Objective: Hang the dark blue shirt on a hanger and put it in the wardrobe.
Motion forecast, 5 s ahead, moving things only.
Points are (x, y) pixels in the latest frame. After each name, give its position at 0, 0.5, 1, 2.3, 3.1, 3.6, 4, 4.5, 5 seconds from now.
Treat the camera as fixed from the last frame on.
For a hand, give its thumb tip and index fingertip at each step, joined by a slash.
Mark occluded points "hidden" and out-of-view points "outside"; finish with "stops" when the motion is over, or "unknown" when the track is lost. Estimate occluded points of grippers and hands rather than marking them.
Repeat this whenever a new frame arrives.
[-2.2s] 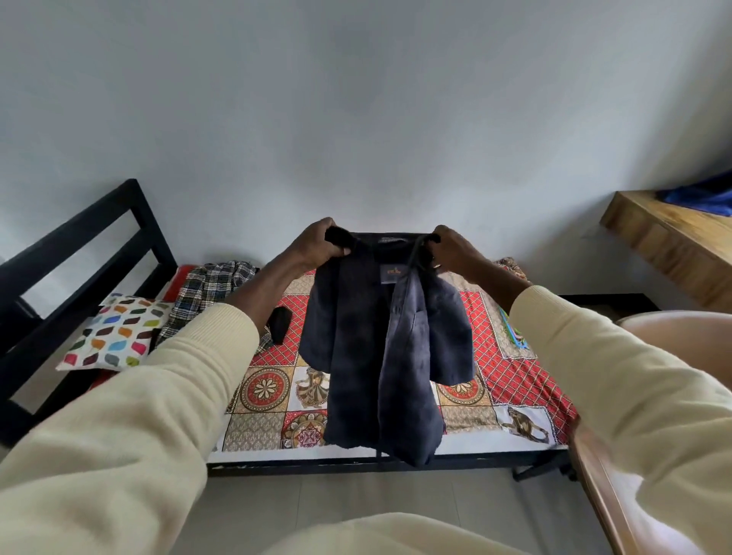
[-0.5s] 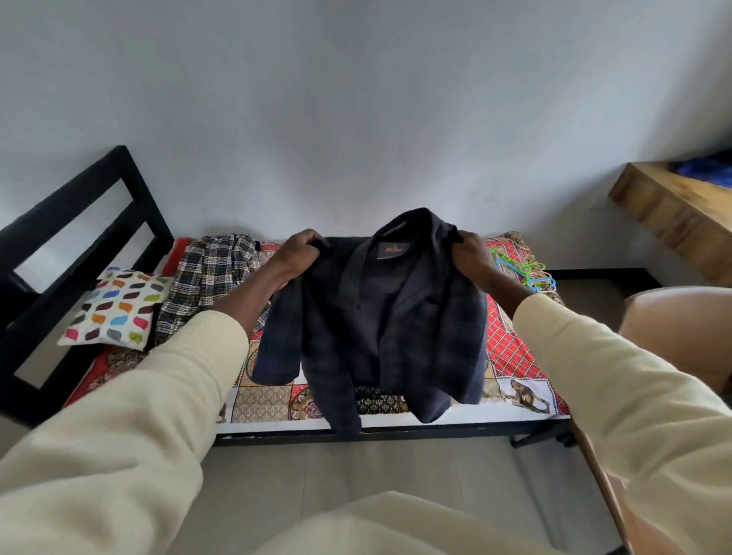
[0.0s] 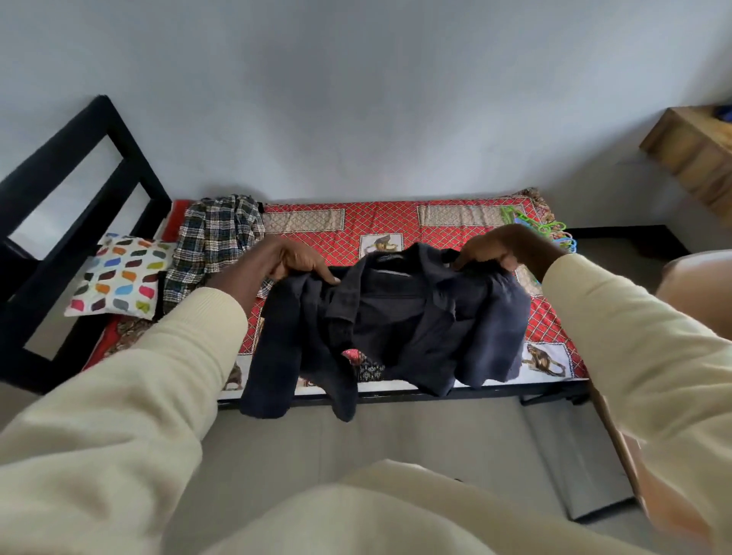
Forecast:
dark blue checked shirt: (387, 326) (403, 283) (392, 268) (409, 278) (409, 278) (409, 278) (409, 278) (409, 278) (390, 297)
green plastic hanger: (528, 225) (528, 225) (528, 225) (528, 225) (534, 230) (508, 223) (439, 215) (369, 236) (360, 242)
left hand: (336, 292)/(330, 305) (360, 223)/(350, 227) (351, 220)/(351, 224) (431, 269)/(430, 256) (521, 261)/(520, 251) (496, 235)/(490, 223) (454, 216)/(435, 218) (362, 227)/(361, 233) (353, 230)/(350, 236)
right hand: (451, 277)/(454, 290) (438, 216)/(442, 223) (422, 215)/(423, 220) (462, 274)/(459, 267) (549, 258)/(550, 260) (537, 248)/(537, 247) (459, 239)/(459, 239) (397, 253)/(398, 256) (411, 248)/(414, 251)

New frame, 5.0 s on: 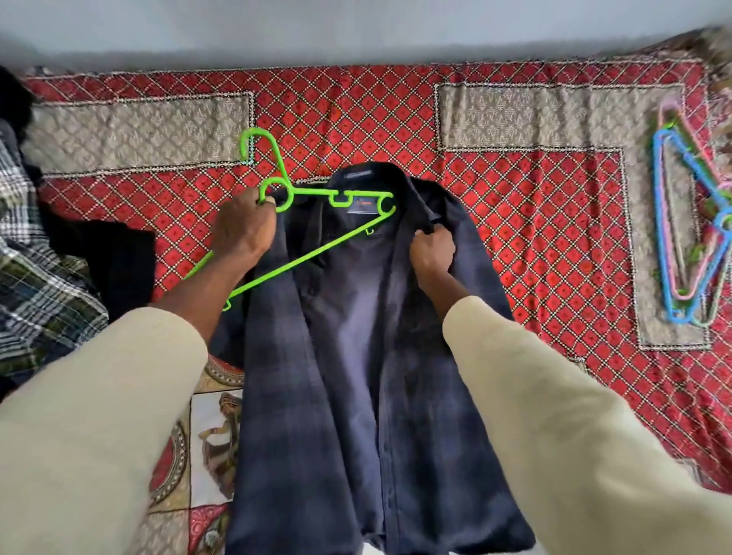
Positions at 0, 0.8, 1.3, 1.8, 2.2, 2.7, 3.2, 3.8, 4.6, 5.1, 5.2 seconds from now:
dark blue checked shirt: (366, 355) (383, 344) (366, 353) (364, 357) (360, 344) (367, 340) (367, 349) (363, 342) (372, 371) (367, 356) (367, 356)
green plastic hanger: (292, 223) (380, 207) (384, 200) (390, 193) (384, 224) (364, 202) stops
left hand: (266, 199)/(261, 211) (376, 172)/(370, 188) (314, 170)/(311, 160) (281, 224)/(283, 225) (267, 163)/(261, 175) (362, 226)/(360, 219) (306, 328)/(287, 300) (322, 431)/(317, 428) outside (325, 469)/(312, 453) (335, 422)/(335, 398)
right hand: (420, 233)/(424, 233) (425, 177)/(427, 202) (396, 170)/(404, 179) (402, 163)/(407, 168) (395, 196)/(399, 200) (378, 159)/(387, 157) (432, 314)/(440, 307) (404, 414)/(411, 428) outside (425, 481)/(427, 464) (410, 441)/(408, 415)

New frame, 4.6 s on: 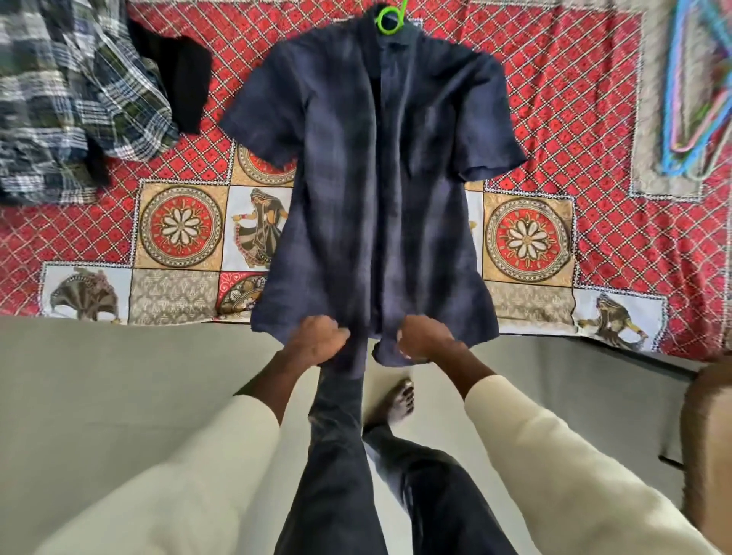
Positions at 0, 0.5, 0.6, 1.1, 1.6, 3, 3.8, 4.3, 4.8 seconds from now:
left hand: (341, 330)/(336, 339) (331, 244)/(321, 238) (343, 202)/(345, 189) (340, 95)/(339, 87) (370, 76)/(382, 54) (382, 51)/(375, 51) (375, 54)/(376, 68) (376, 53)/(376, 64) (379, 59)/(378, 65)
right hand: (403, 335)/(403, 339) (412, 258)/(416, 255) (403, 220)/(405, 208) (398, 116)/(398, 122) (395, 64)/(395, 72) (381, 72)/(388, 67) (383, 72)/(390, 66) (383, 74)/(389, 65) (379, 73)/(381, 67)

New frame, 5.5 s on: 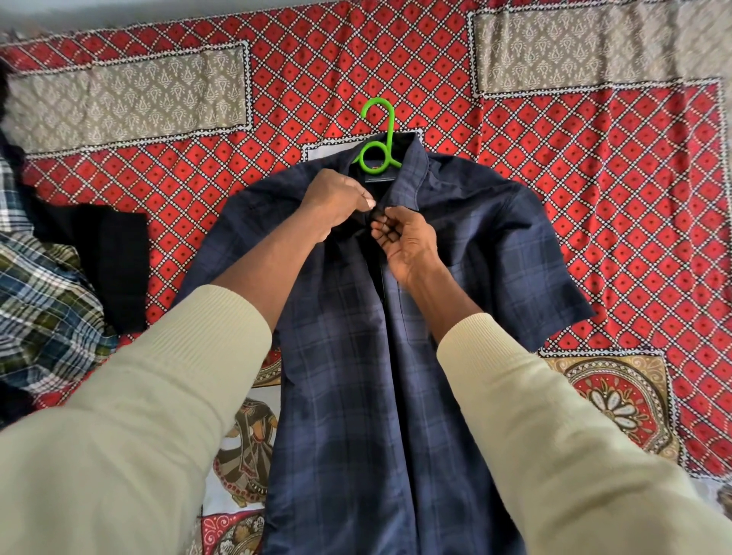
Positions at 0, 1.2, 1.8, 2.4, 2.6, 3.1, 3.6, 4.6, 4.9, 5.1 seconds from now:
left hand: (370, 206)/(371, 203) (365, 195)/(359, 215) (351, 183)/(348, 183) (335, 346)/(333, 341) (288, 361)/(293, 346) (345, 292)/(352, 280) (349, 275)/(350, 266) (362, 270)/(364, 272) (361, 272)/(363, 273) (355, 280)/(361, 276)
right hand: (385, 215)/(384, 214) (378, 209)/(379, 217) (391, 216)/(385, 217) (408, 321)/(418, 291) (440, 317)/(448, 288) (376, 283)/(376, 285) (366, 267)/(379, 262) (370, 274)/(368, 272) (377, 274)/(369, 277) (372, 277)/(371, 282)

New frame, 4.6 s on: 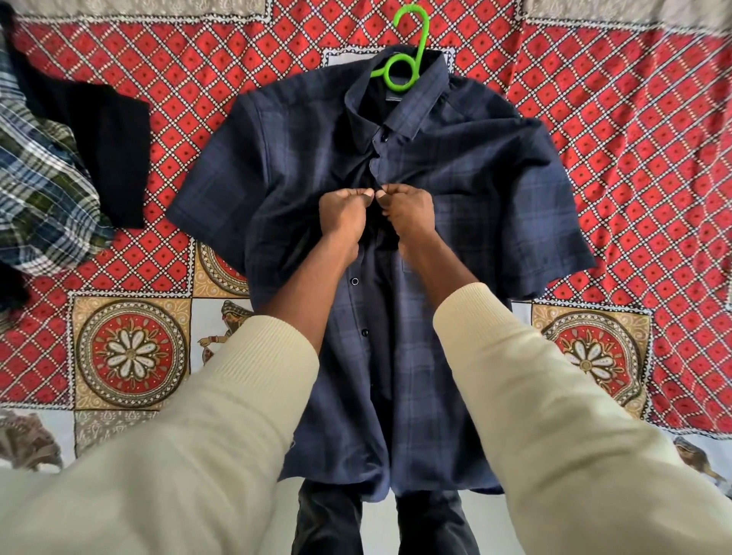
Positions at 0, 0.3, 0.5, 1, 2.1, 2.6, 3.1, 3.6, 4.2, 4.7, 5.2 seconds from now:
dark blue checked shirt: (381, 269) (380, 267) (380, 268) (381, 269) (381, 268) (380, 267) (381, 268) (378, 273) (380, 285) (377, 271) (378, 269)
left hand: (371, 194)/(372, 196) (370, 196)/(372, 196) (362, 204)/(370, 199) (366, 200)/(363, 201) (362, 204)/(359, 201) (361, 208)/(355, 195) (363, 203)/(357, 197) (373, 324)/(357, 321) (350, 300)/(346, 321) (370, 270)/(373, 266) (373, 265)/(374, 267)
right hand: (378, 198)/(377, 195) (386, 199)/(377, 201) (381, 200)/(379, 204) (366, 206)/(371, 209) (375, 207)/(368, 204) (373, 201)/(371, 203) (378, 197)/(375, 195) (425, 299)/(422, 288) (401, 296)/(399, 290) (391, 276)/(389, 272) (385, 276)/(382, 278)

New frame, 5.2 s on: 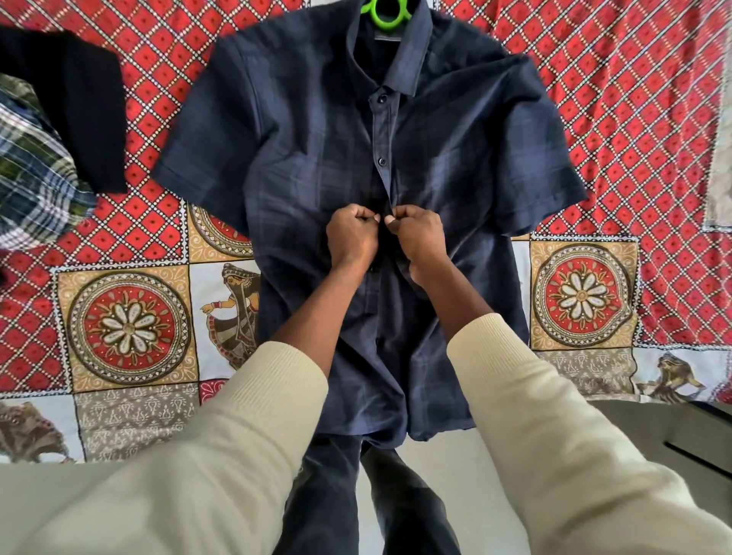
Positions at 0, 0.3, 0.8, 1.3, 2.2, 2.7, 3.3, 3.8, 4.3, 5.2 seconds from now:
left hand: (375, 214)/(375, 217) (375, 214)/(381, 219) (377, 212)/(376, 215) (382, 207)/(378, 219) (366, 213)/(374, 222) (348, 238)/(347, 235) (367, 278)/(372, 267) (371, 269)/(374, 271) (371, 274)/(376, 277) (372, 273)/(377, 277)
right hand: (389, 223)/(387, 224) (384, 223)/(382, 218) (392, 217)/(385, 218) (379, 222)/(378, 226) (381, 220)/(379, 222) (400, 262)/(409, 261) (432, 279)/(422, 268) (394, 275)/(392, 273) (393, 272)/(390, 265) (381, 280)/(383, 277)

